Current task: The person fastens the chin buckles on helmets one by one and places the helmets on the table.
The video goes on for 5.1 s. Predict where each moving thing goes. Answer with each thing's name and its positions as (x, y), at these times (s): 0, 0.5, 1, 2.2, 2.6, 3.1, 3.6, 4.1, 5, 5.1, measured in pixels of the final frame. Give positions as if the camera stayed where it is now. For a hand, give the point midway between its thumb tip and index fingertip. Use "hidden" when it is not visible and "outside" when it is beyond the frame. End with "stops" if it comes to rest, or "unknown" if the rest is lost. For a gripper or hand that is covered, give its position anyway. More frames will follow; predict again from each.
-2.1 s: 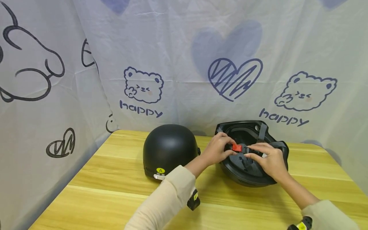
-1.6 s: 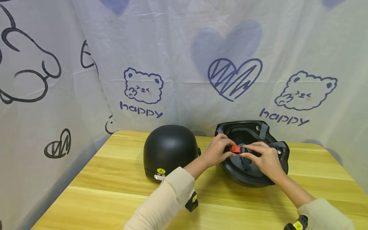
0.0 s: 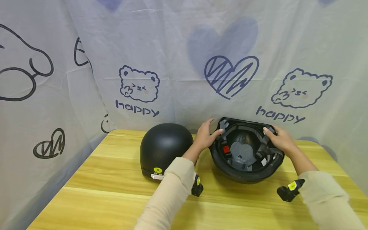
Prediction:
black helmet: (246, 150) (245, 152) (246, 159) (247, 168) (248, 166) (249, 153) (249, 140) (250, 138) (253, 142) (252, 143)
left hand: (215, 123) (217, 125) (217, 129) (211, 137) (213, 133) (218, 125) (217, 125) (219, 128) (221, 137) (221, 138)

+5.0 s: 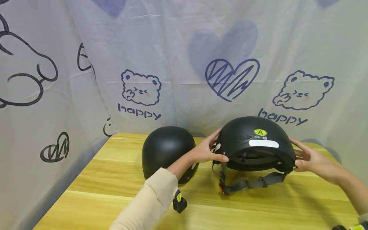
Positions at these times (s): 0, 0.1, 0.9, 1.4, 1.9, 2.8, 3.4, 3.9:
black helmet: (255, 144) (254, 146) (247, 160) (245, 172) (244, 177) (244, 176) stops
left hand: (222, 139) (222, 141) (214, 160) (211, 172) (213, 178) (217, 179) (223, 182) (224, 179)
right hand: (281, 145) (280, 147) (272, 162) (269, 180) (267, 185) (265, 183) (262, 185) (262, 182)

